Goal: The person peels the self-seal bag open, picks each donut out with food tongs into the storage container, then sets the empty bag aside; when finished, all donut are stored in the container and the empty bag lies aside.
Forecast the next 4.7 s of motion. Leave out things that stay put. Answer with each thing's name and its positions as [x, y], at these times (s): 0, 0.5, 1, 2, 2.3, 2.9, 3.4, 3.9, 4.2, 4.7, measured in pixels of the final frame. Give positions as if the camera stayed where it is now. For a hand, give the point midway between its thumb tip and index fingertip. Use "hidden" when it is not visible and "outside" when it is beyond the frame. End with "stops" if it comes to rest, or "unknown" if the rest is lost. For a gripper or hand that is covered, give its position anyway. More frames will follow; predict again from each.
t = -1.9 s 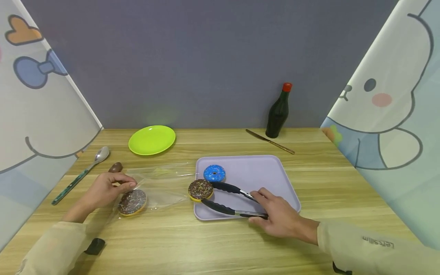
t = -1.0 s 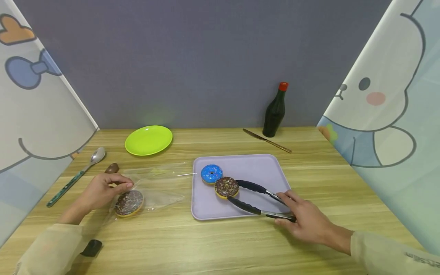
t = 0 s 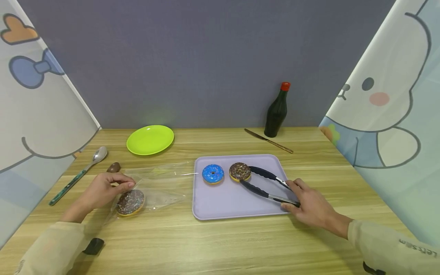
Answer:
black and steel food tongs: [273, 188] [273, 187] [267, 184] [221, 189] [212, 189] [189, 189] [183, 191] [178, 193] [175, 194] [172, 196]
right hand: [286, 196] [287, 197] [279, 193] [232, 194] [222, 195] [197, 192] [190, 193] [185, 195] [183, 196] [179, 197]

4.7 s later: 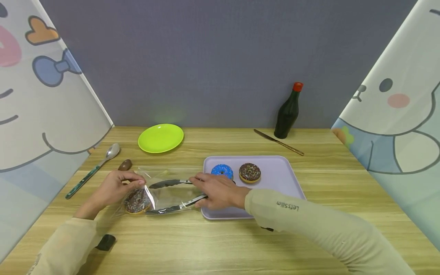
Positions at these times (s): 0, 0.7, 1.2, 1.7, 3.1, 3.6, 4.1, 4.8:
black and steel food tongs: [181, 194] [180, 194] [184, 193] [204, 192] [267, 203] [296, 208] [317, 202] [313, 195]
chocolate sprinkled donut: [137, 201] [138, 202] [144, 198] [165, 190] [226, 189] [254, 188] [278, 177] [276, 172]
right hand: [189, 196] [187, 197] [193, 196] [213, 195] [280, 211] [311, 221] [333, 216] [329, 208]

